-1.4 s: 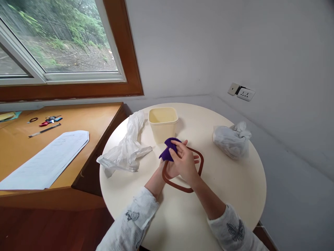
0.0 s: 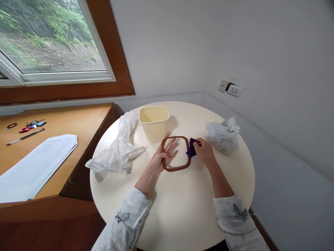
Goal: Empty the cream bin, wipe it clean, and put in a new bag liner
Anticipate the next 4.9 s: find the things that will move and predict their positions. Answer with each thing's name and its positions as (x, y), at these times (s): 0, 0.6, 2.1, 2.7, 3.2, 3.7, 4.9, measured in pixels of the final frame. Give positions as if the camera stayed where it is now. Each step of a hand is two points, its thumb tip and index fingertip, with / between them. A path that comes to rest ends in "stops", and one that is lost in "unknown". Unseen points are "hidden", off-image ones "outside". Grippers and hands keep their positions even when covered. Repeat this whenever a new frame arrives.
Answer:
brown plastic bin rim: (176, 153) (176, 154) (175, 154) (172, 153) (183, 146) (184, 142) (193, 134)
dark purple cloth: (193, 147) (188, 150) (205, 156) (212, 157) stops
left hand: (169, 160)/(167, 134) (169, 160)/(168, 136) (169, 149)/(166, 138) (165, 150)/(163, 138) (165, 145)/(165, 142) (169, 150)/(164, 153) (169, 156)/(162, 157)
right hand: (196, 143)/(193, 144) (190, 151)/(185, 148) (209, 153)/(205, 150) (191, 162)/(185, 162) (196, 156)/(193, 156) (189, 154)/(189, 153) (183, 147)/(182, 142)

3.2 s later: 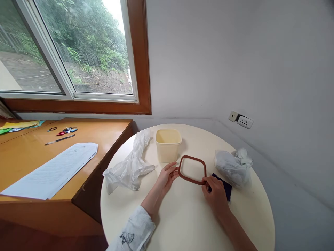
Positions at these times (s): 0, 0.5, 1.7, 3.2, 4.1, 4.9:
brown plastic bin rim: (193, 170) (194, 167) (203, 160) stops
empty white plastic bag: (130, 167) (130, 167) (130, 167) (145, 198) (172, 190) (183, 183)
left hand: (176, 167)/(176, 164) (180, 172)/(175, 174) (180, 178)/(172, 178) (153, 185)/(156, 174) (158, 188)/(162, 173) (166, 190)/(170, 190)
right hand: (206, 184)/(202, 183) (198, 180)/(199, 179) (192, 171)/(192, 166) (181, 181)/(176, 167) (179, 183)/(172, 195) (199, 174)/(183, 167)

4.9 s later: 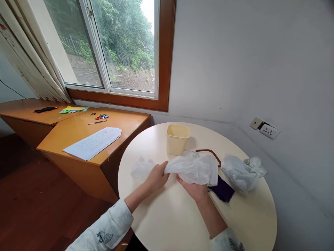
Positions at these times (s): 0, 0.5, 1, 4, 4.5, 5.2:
empty white plastic bag: (182, 168) (182, 176) (194, 160) (178, 139) (183, 144) (185, 166)
left hand: (167, 172)/(171, 173) (176, 184)/(176, 186) (158, 163)/(161, 164) (171, 130)/(171, 131) (153, 149)/(153, 144) (149, 157)/(151, 156)
right hand: (199, 166)/(186, 158) (184, 173)/(180, 173) unknown

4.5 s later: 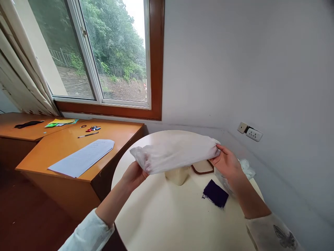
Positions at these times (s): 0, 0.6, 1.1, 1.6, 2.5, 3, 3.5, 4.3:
empty white plastic bag: (176, 153) (180, 175) (176, 177) (177, 171) (179, 160) (176, 165) (175, 172) (179, 175)
left hand: (148, 160)/(148, 155) (144, 169)/(146, 167) (165, 162)/(160, 163) (164, 142)/(164, 146) (167, 139)/(167, 140) (169, 144)/(168, 147) (162, 160)/(162, 158) (179, 177)/(174, 174)
right hand: (216, 146)/(216, 141) (209, 163)/(207, 158) (199, 168)/(197, 165) (203, 151)/(204, 149) (201, 145)/(201, 148) (195, 153)/(193, 156) (196, 165)/(196, 165) (188, 176)/(189, 177)

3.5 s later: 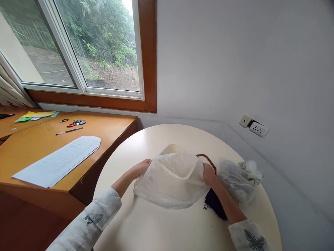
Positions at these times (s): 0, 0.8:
empty white plastic bag: (172, 178) (176, 187)
left hand: (156, 165)/(156, 161) (177, 190)/(170, 186)
right hand: (197, 168)/(197, 169) (188, 188)/(190, 190)

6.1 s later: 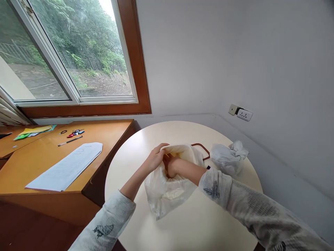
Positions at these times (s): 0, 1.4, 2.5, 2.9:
left hand: (166, 150)/(172, 146) (156, 152)/(158, 151) (171, 164)/(165, 171) (160, 171)/(160, 158)

